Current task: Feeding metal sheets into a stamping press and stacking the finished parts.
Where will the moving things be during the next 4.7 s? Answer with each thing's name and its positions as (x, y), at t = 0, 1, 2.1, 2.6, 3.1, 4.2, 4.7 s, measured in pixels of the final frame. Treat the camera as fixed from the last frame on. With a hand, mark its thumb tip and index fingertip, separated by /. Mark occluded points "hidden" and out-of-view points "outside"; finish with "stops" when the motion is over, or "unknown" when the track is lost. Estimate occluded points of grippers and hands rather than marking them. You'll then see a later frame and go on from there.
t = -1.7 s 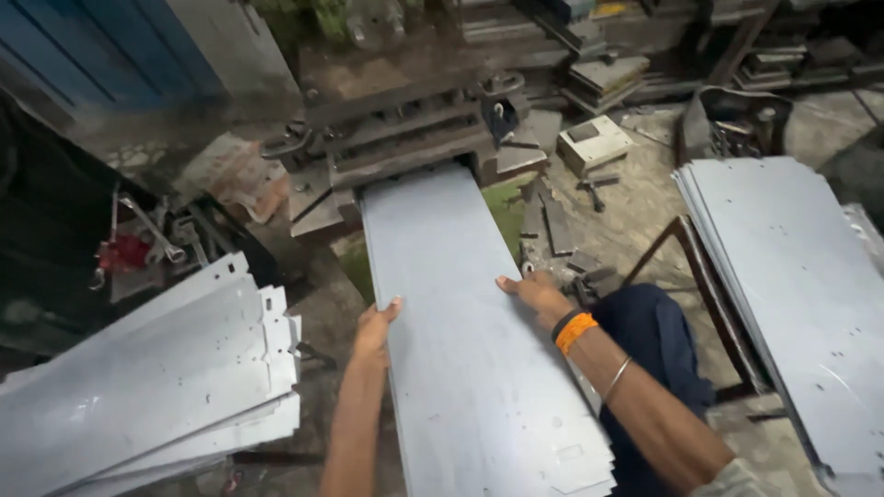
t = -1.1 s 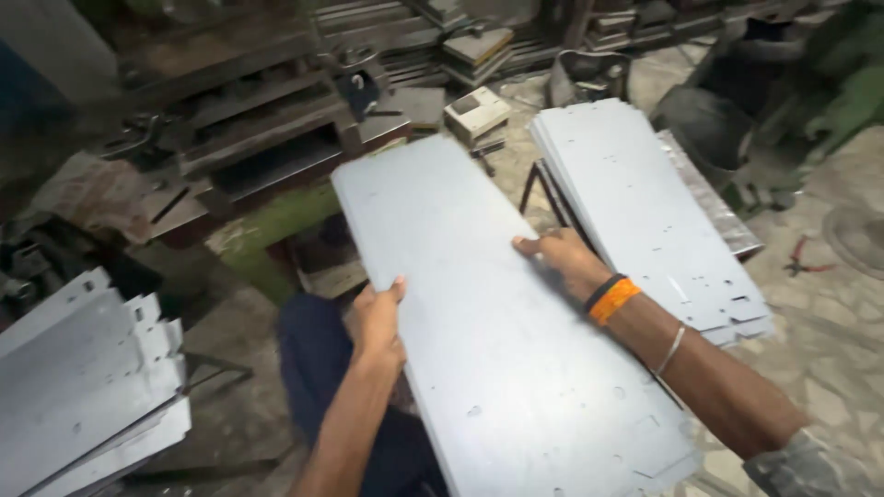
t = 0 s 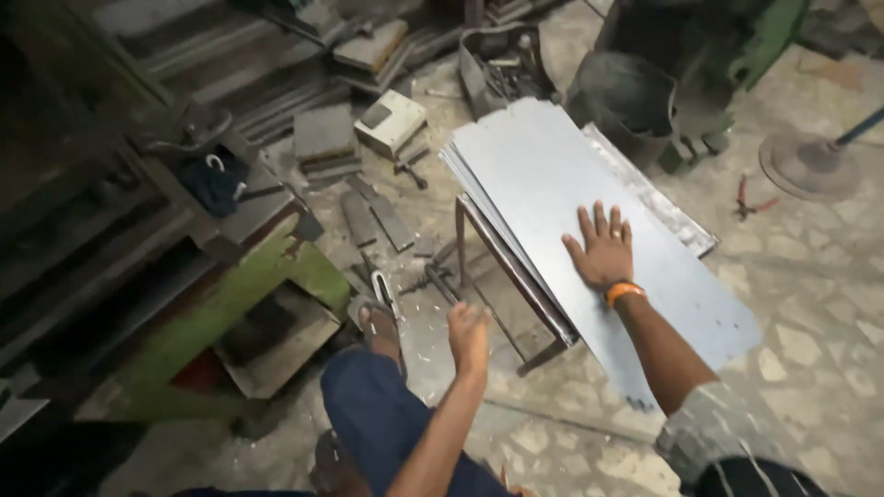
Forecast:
bunch of grey metal sheets: (591, 242) (446, 266) stops
punched grey metal sheet: hidden hidden outside outside outside (61, 372) (85, 362)
left hand: (486, 311)/(462, 306) (132, 490)/(143, 481) outside outside outside (37, 391)/(35, 387) (49, 383)/(46, 377)
right hand: (560, 238)/(577, 212) (187, 454)/(187, 455) outside outside (227, 492)/(225, 454) (134, 289)/(142, 272) (159, 275)/(168, 260)

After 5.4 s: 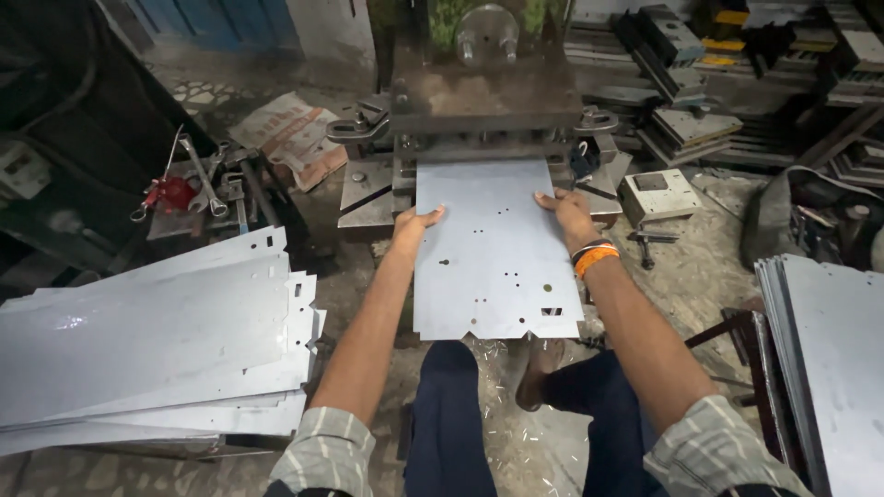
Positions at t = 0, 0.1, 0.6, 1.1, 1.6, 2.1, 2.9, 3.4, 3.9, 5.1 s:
punched grey metal sheet: (490, 224) (490, 226) (492, 267) (488, 383) (473, 384) (497, 404) stops
punched grey metal sheet: hidden hidden (105, 382) (105, 382) (105, 382) (105, 382) (194, 374) (400, 405) (533, 368) (502, 218)
left hand: (446, 210)/(434, 204) (447, 212)/(432, 206) (444, 262)/(430, 251) (451, 383)/(436, 366) (434, 367)/(425, 355) (289, 340)/(272, 331) (201, 417)/(217, 403) (339, 454)/(335, 426) (473, 418)/(472, 387) (456, 212)/(449, 209)
right hand: (540, 198)/(547, 194) (541, 200)/(548, 195) (544, 236)/(548, 232) (536, 359)/(542, 349) (516, 338)/(524, 332) (447, 349)/(451, 317) (320, 389)/(329, 381) (527, 381)/(499, 370) (599, 386)/(597, 350) (557, 203)/(560, 195)

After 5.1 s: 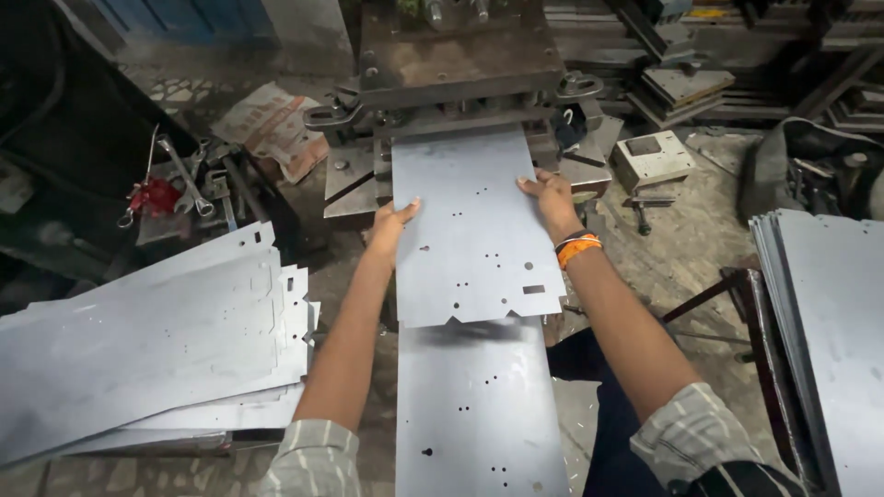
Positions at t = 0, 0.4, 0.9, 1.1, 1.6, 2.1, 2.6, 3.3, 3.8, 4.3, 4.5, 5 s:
punched grey metal sheet: (470, 204) (476, 204) (471, 202) (472, 206) (472, 209) (475, 229) (454, 375) (498, 399) stops
punched grey metal sheet: (138, 352) (138, 352) (138, 352) (138, 352) (138, 352) (138, 352) (138, 352) (138, 352) (174, 374) (415, 382) (433, 379) (479, 356)
left hand: (422, 202)/(415, 199) (425, 205)/(420, 201) (424, 203)/(417, 199) (422, 205)/(416, 200) (422, 208)/(414, 204) (426, 232)/(416, 220) (411, 347)/(401, 331) (266, 338)/(218, 334) (207, 465)/(213, 465) (336, 464)/(322, 435) (347, 448)/(344, 437) (406, 422)/(405, 387)
right hand: (528, 183)/(531, 174) (533, 181)/(537, 175) (526, 182)/(533, 175) (528, 185)/(535, 177) (527, 186)/(532, 179) (529, 206)/(535, 196) (508, 323)/(513, 317) (388, 328)/(386, 313) (328, 371)/(335, 361) (562, 308)/(529, 327) (535, 332)/(501, 341) (570, 383)/(576, 362)

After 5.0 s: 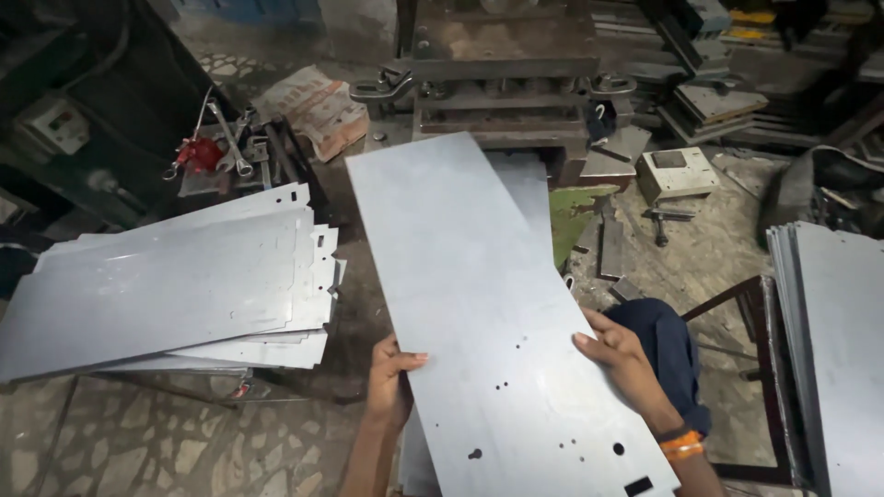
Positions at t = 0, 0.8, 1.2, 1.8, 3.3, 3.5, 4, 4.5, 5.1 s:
punched grey metal sheet: (490, 324) (541, 282) (525, 222) (523, 180) (525, 165) (524, 164) (519, 280) (470, 337) (519, 220)
punched grey metal sheet: hidden hidden hidden hidden (184, 286) (184, 286) (184, 286) (184, 286) (196, 313)
left hand: (418, 363)/(420, 332) (447, 287)/(453, 279) (450, 218)/(451, 216) (467, 181)/(458, 173) (469, 176)/(460, 170) (469, 176)/(459, 170) (436, 250)/(439, 246) (430, 292)/(415, 279) (322, 318)/(305, 307)
right hand: (581, 340)/(588, 324) (631, 312)/(633, 292) (582, 211)/(585, 197) (572, 175)/(575, 164) (567, 174)/(572, 164) (567, 171)/(571, 163) (571, 248)/(568, 242) (542, 298)/(562, 282) (353, 317)/(364, 312)

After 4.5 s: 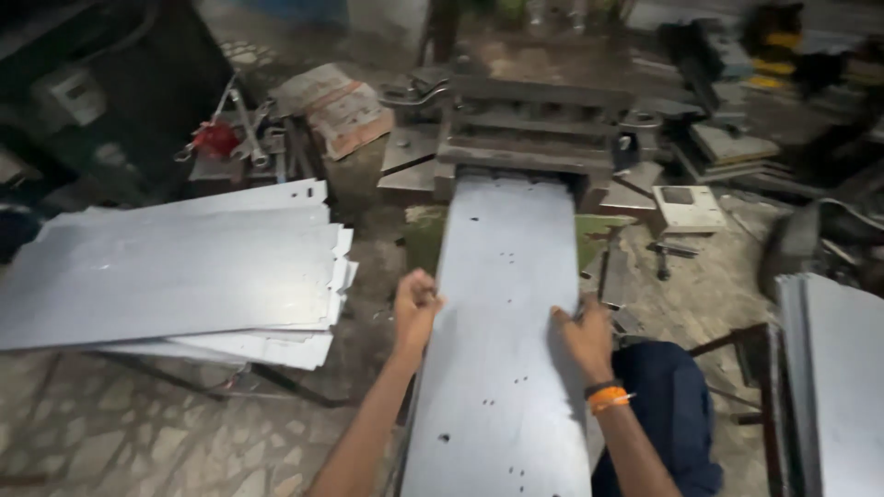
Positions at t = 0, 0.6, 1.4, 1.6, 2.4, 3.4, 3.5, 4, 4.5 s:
punched grey metal sheet: (504, 331) (577, 215) (577, 215) (577, 215) (577, 215) (577, 215) (577, 215) (577, 215) hidden
punched grey metal sheet: (173, 276) (201, 290) (475, 303) (523, 303) (531, 186) (530, 186) (530, 184) (527, 190) (513, 280)
left hand: (441, 293)/(427, 278) (328, 309)/(312, 296) (408, 342)/(406, 318) (465, 326)/(458, 305) (484, 181)/(469, 168) (488, 176)/(477, 167) (486, 176)/(476, 168) (484, 179)/(474, 169) (446, 223)/(453, 221)
right hand: (552, 309)/(573, 296) (355, 312)/(365, 308) (545, 317)/(535, 300) (571, 312)/(571, 304) (581, 177)/(580, 173) (581, 173)/(584, 171) (579, 173)/(583, 171) (579, 176)/(585, 174) (578, 238)/(573, 240)

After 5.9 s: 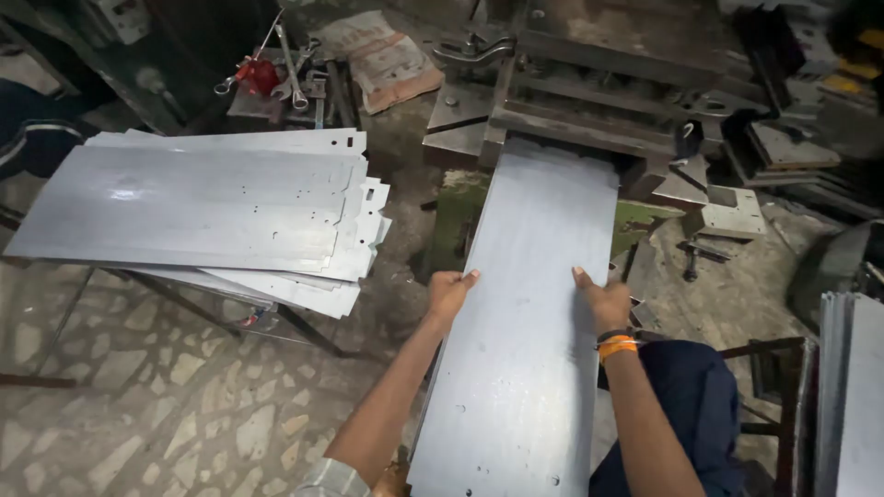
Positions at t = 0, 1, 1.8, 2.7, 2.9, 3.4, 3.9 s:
punched grey metal sheet: (528, 311) (709, 291) stops
punched grey metal sheet: (186, 207) (218, 242) (449, 308) (580, 209) (588, 188) (595, 183) (595, 181)
left hand: (471, 277)/(471, 284) (248, 336)/(243, 330) (397, 351)/(390, 312) (551, 179)/(535, 164) (559, 157)/(544, 146) (561, 149)/(548, 144) (557, 149)/(545, 143)
right hand: (578, 268)/(600, 278) (369, 302)/(377, 304) (577, 330)/(560, 314) (663, 196)/(662, 188) (661, 175)/(662, 170) (658, 167)/(662, 163) (658, 163)/(663, 164)

